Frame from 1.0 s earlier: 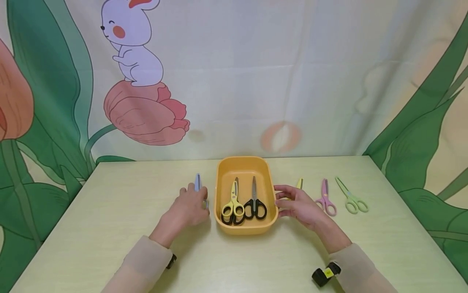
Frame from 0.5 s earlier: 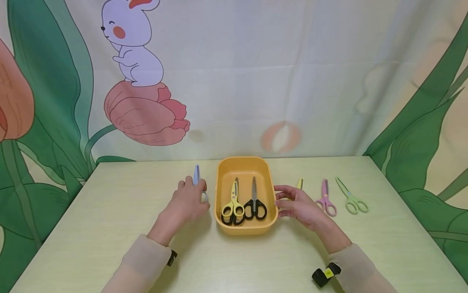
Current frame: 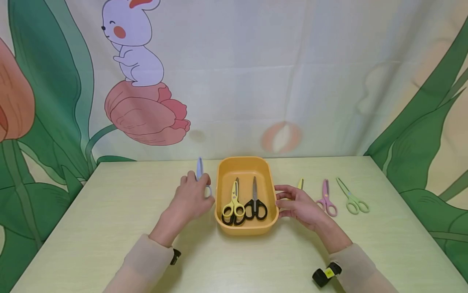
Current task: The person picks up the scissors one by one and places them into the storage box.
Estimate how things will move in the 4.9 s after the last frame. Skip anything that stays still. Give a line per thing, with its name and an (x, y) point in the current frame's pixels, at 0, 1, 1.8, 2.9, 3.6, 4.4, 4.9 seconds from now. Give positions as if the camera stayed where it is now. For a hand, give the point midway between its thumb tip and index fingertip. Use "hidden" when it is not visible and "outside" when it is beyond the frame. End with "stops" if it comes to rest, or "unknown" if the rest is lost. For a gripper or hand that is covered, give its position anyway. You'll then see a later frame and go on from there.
light blue scissors: (199, 180) (227, 183) (235, 194) (233, 201) stops
left hand: (208, 186) (232, 191) (238, 198) (232, 186) (214, 173) (214, 185) (214, 186)

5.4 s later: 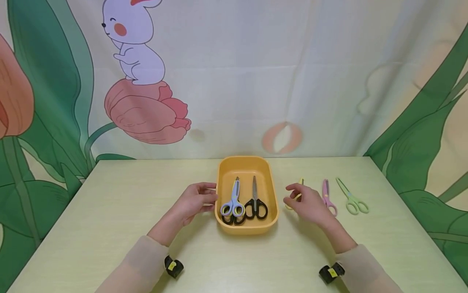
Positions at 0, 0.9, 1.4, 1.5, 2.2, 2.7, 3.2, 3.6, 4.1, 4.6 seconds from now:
yellow scissors: (298, 196) (299, 197) (298, 198) (297, 198) (296, 187) (290, 183) (276, 183) (261, 187) (256, 195) (255, 201)
right hand: (274, 189) (279, 199) (281, 202) (280, 202) (277, 192) (272, 189) (259, 190) (246, 194) (241, 200) (242, 202)

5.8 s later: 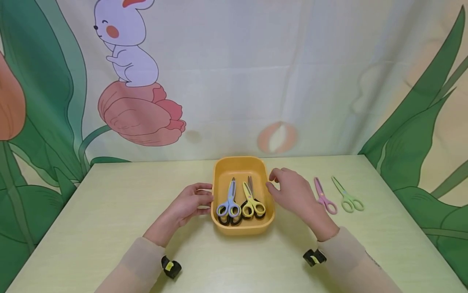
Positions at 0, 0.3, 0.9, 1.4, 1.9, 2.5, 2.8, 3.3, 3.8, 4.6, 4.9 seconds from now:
pink scissors: (322, 198) (322, 198) (322, 198) (322, 198) (321, 197) (321, 197) (321, 197) (314, 193) (305, 187) (285, 182) (277, 182)
right hand: (260, 180) (273, 183) (289, 193) (299, 193) (302, 199) (299, 196) (298, 196) (292, 191) (284, 191) (268, 190) (262, 192)

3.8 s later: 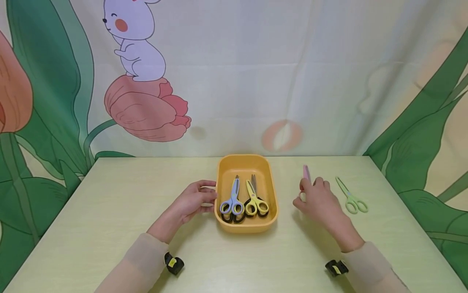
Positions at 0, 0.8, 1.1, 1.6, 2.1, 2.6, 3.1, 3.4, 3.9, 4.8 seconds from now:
pink scissors: (309, 186) (289, 181) (281, 181) (265, 183) (255, 186) (255, 195) (256, 200) stops
right hand: (288, 190) (272, 189) (266, 190) (251, 193) (244, 195) (241, 200) (241, 204) (241, 203) (246, 189) (276, 183)

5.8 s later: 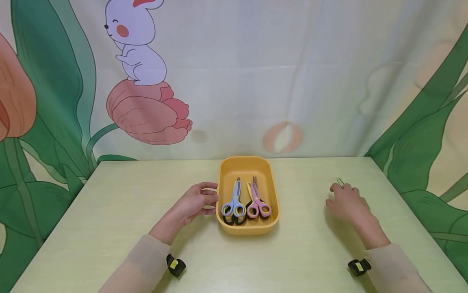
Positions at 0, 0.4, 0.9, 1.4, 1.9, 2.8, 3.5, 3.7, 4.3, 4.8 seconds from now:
light green scissors: (352, 199) (352, 198) (347, 197) (344, 198) (344, 199) (328, 188) (304, 186) (296, 185) (271, 185) (258, 192)
right hand: (314, 190) (325, 197) (321, 196) (318, 196) (317, 198) (302, 190) (282, 192) (276, 192) (253, 195) (244, 199)

